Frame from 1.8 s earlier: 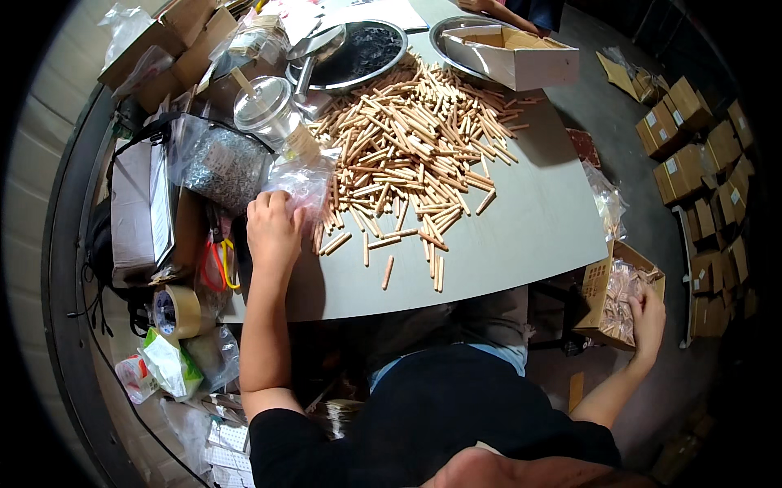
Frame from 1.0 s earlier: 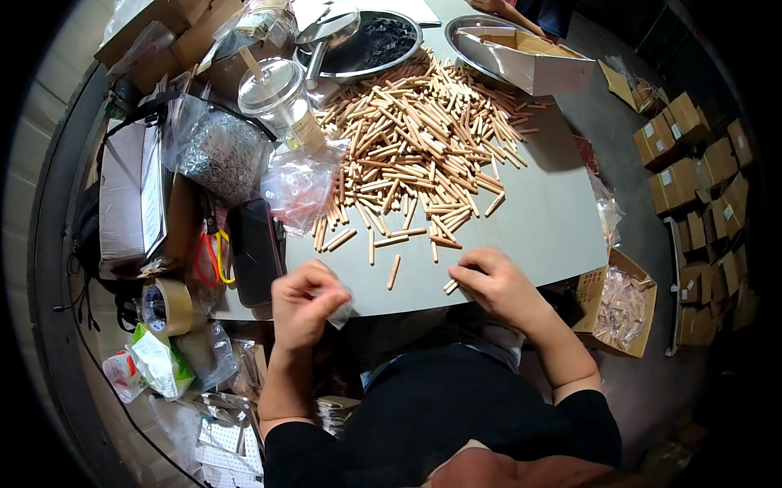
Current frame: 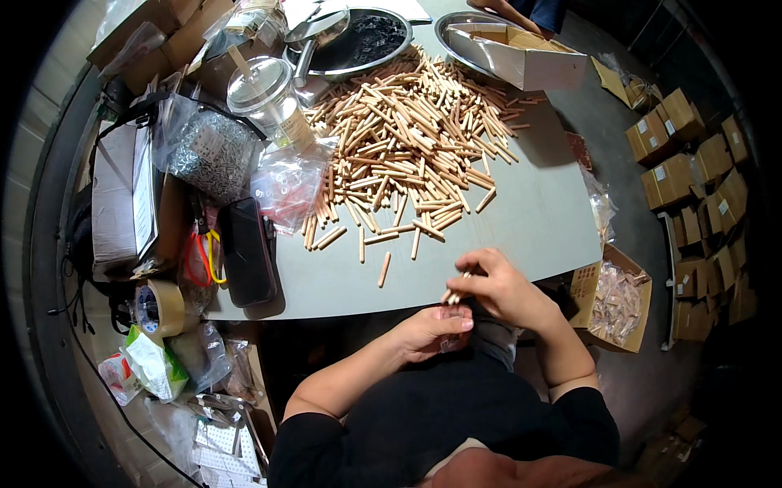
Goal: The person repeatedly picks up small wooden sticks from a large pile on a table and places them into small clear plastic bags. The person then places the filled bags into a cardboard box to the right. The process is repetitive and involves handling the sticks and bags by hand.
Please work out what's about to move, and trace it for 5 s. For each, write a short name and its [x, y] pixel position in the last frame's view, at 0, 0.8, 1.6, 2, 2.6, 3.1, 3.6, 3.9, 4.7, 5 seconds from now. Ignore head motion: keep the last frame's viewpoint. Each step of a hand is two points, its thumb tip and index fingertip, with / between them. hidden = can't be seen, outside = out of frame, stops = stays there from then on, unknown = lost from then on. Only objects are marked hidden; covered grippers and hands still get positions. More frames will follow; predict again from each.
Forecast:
small clear plastic bag: [452, 332] [472, 318] [523, 291] [613, 278] hidden hidden hidden hidden hidden hidden
small bunch of wooden sticks: [455, 294] [469, 322] [518, 291] [612, 282] hidden hidden hidden hidden hidden hidden
small clear plastic bag: hidden hidden hidden [289, 205] [356, 245] [421, 305] [408, 331] [443, 342] [458, 320] [466, 324]
small bunch of wooden sticks: hidden hidden hidden hidden [484, 192] [501, 212] [485, 222] [476, 220] [475, 237] [470, 309]
single wooden stick: [485, 200] [485, 200] [485, 200] [485, 200] [486, 213] [577, 209] hidden hidden hidden hidden
left hand: [470, 322]/[467, 321] [470, 322]/[467, 304] [379, 246]/[371, 231] [290, 201]/[283, 199] [326, 236]/[350, 222] [404, 290]/[415, 267] [415, 324]/[416, 315] [439, 346]/[454, 338] [479, 334]/[473, 328] [485, 321]/[483, 318]
right hand: [470, 294]/[454, 282] [477, 326]/[482, 318] [531, 300]/[541, 301] [617, 283]/[622, 287] [493, 215]/[491, 208] [570, 222]/[573, 212] [489, 228]/[487, 213] [480, 214]/[460, 196] [484, 237]/[471, 225] [481, 306]/[464, 295]

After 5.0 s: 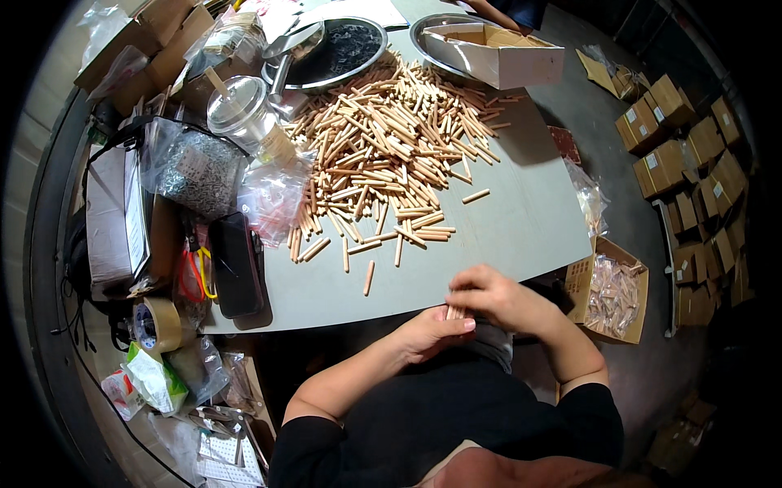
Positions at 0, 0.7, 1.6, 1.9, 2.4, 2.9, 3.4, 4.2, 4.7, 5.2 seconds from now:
small clear plastic bag: [456, 327] [466, 320] [620, 279] hidden hidden hidden hidden hidden hidden hidden
small bunch of wooden sticks: [456, 312] [467, 325] [621, 282] hidden hidden hidden hidden hidden hidden hidden
small clear plastic bag: hidden hidden hidden hidden [258, 215] [308, 259] [419, 345] [451, 327] [458, 320] [480, 304]
small bunch of wooden sticks: [434, 232] [434, 232] [434, 232] [434, 232] [434, 230] [463, 253] [462, 259] [449, 324] [458, 325] [480, 307]
left hand: [475, 323]/[473, 320] [460, 322]/[456, 315] [274, 225]/[264, 209] [272, 219]/[268, 217] [259, 205]/[259, 203] [286, 246]/[289, 245] [415, 357]/[422, 354] [470, 338]/[481, 319] [451, 320]/[450, 314] [430, 299]/[427, 289]
right hand: [470, 308]/[451, 299] [471, 326]/[476, 315] [614, 285]/[618, 295] [563, 260]/[569, 253] [445, 242]/[447, 229] [478, 260]/[475, 244] [475, 261]/[470, 247] [466, 332]/[453, 322] [463, 326]/[468, 317] [491, 315]/[502, 312]

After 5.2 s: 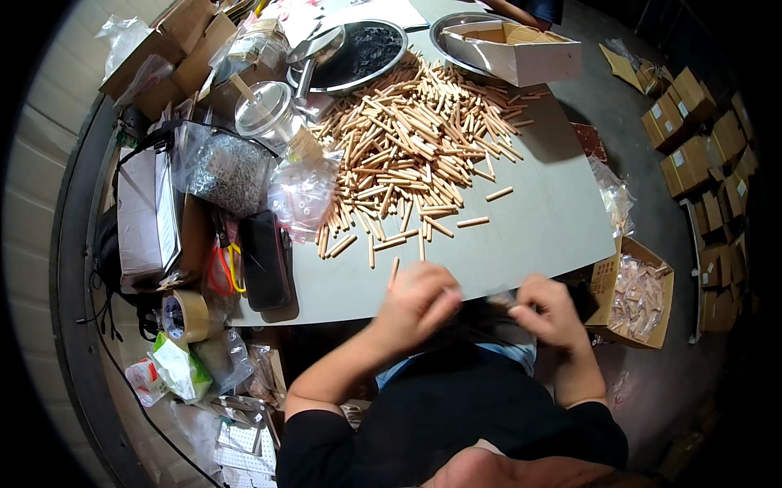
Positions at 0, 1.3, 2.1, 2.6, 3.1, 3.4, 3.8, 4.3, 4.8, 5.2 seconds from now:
small clear plastic bag: hidden [298, 242] [354, 306] [399, 334] [455, 328] [466, 331] [465, 335] [480, 321] [499, 329] [542, 293]
small bunch of wooden sticks: hidden [490, 211] [451, 232] [464, 232] [465, 270] [462, 315] [461, 334] [479, 326] [499, 333] [539, 294]
left hand: [453, 296]/[450, 286] [280, 223]/[296, 213] [342, 280]/[351, 272] [396, 331]/[398, 328] [473, 334]/[471, 334] [484, 328]/[481, 323] [481, 354]/[493, 301] [475, 324]/[475, 316] [495, 328]/[492, 324] [429, 271]/[424, 259]
right hand: [513, 314]/[525, 311] [505, 212]/[507, 210] [466, 236]/[464, 227] [483, 247]/[478, 222] [482, 268]/[467, 259] [479, 319]/[462, 311] [480, 337]/[466, 330] [482, 330]/[490, 321] [500, 334]/[506, 327] [560, 301]/[571, 304]

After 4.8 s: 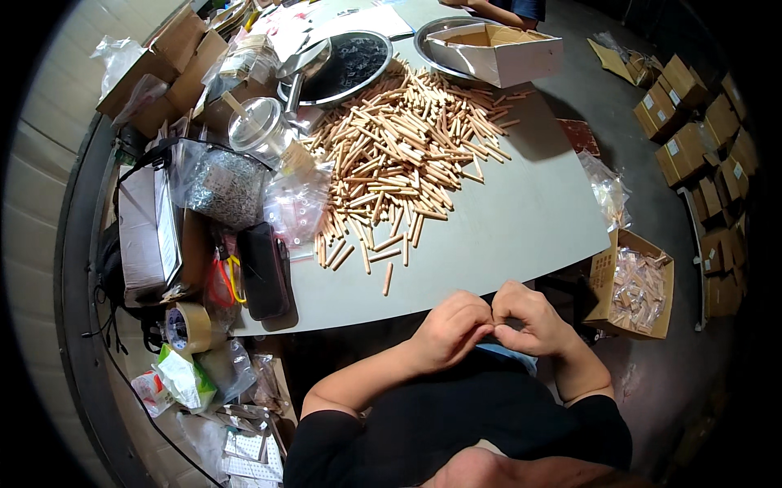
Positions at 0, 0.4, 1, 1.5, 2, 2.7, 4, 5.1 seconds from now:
small clear plastic bag: [494, 327] [536, 290] hidden hidden hidden hidden hidden hidden
small bunch of wooden sticks: [494, 331] [533, 291] hidden hidden hidden hidden hidden hidden
small clear plastic bag: [301, 250] [301, 250] [298, 248] [329, 299] hidden hidden [423, 327] [498, 321]
single wooden stick: [472, 177] [472, 177] [472, 177] [528, 202] hidden hidden hidden hidden
small bunch of wooden sticks: hidden hidden hidden hidden hidden hidden [500, 251] [509, 277]
left hand: [489, 326]/[486, 322] [421, 274]/[416, 262] [302, 263]/[300, 261] [330, 295]/[328, 286] [388, 328]/[377, 332] [444, 297]/[437, 284] [451, 332]/[432, 321] [515, 317]/[508, 317]
right hand: [495, 332]/[501, 324] [555, 297]/[566, 298] [540, 215]/[542, 205] [546, 207]/[550, 206] [455, 204]/[448, 161] [467, 272]/[463, 220] [506, 271]/[523, 242] [522, 283]/[512, 266]

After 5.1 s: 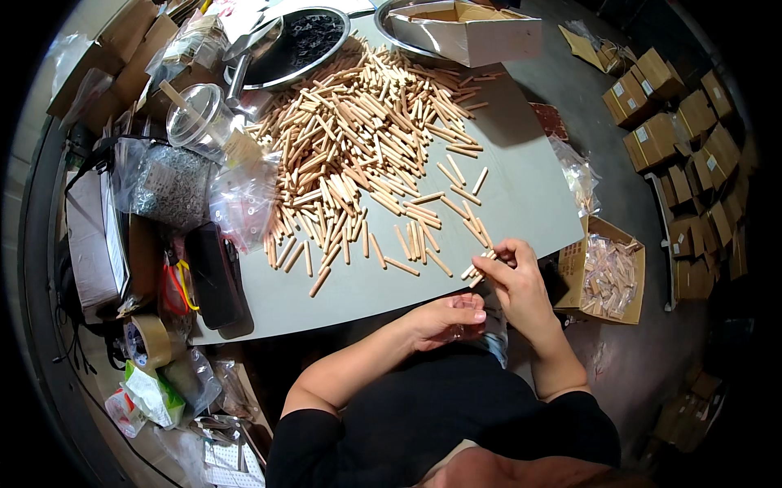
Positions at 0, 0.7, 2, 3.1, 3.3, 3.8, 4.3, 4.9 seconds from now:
small clear plastic bag: [466, 317] [471, 321] [543, 277] hidden hidden hidden hidden hidden
small bunch of wooden sticks: [477, 271] [469, 319] [541, 278] hidden hidden hidden hidden hidden
small clear plastic bag: hidden hidden hidden [365, 284] [366, 277] [396, 336] [414, 344] [466, 312]
small bunch of wooden sticks: [478, 229] [478, 229] [478, 229] [475, 229] [478, 231] [468, 227] [478, 230] [467, 291]
left hand: [484, 313]/[477, 312] [487, 345]/[495, 320] [339, 253]/[329, 237] [365, 290]/[357, 276] [377, 310]/[375, 296] [398, 339]/[396, 332] [430, 349]/[422, 348] [483, 304]/[481, 307]
right hand: [491, 277]/[480, 260] [481, 331]/[475, 322] [557, 289]/[565, 292] [469, 239]/[475, 208] [475, 244]/[482, 214] [465, 236]/[460, 203] [481, 244]/[491, 216] [483, 290]/[470, 281]

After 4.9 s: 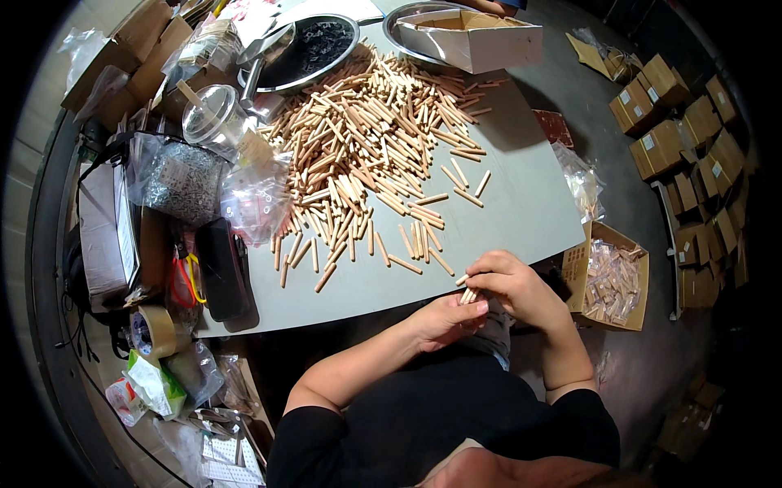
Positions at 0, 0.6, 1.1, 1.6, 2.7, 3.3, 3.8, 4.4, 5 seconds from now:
small bunch of wooden sticks: [469, 290] [464, 311] [469, 314] [469, 304] [464, 302] hidden hidden hidden hidden
small clear plastic bag: hidden hidden hidden hidden hidden [267, 237] [252, 242] [257, 234] [430, 342]
small bunch of wooden sticks: hidden hidden hidden [428, 215] [428, 215] [428, 215] [428, 215] [421, 218] [469, 254]
left hand: [485, 304]/[483, 308] [484, 329]/[488, 317] [463, 313]/[464, 299] [457, 307]/[458, 299] [427, 291]/[424, 286] [270, 226]/[267, 225] [253, 237]/[251, 235] [258, 240]/[256, 228] [424, 334]/[435, 331]
right hand: [485, 291]/[472, 281] [486, 324]/[477, 314] [473, 315]/[479, 305] [476, 307]/[484, 298] [484, 306]/[501, 303] [544, 269]/[548, 261] [463, 255]/[461, 244] [437, 234]/[436, 216] [480, 255]/[474, 241]

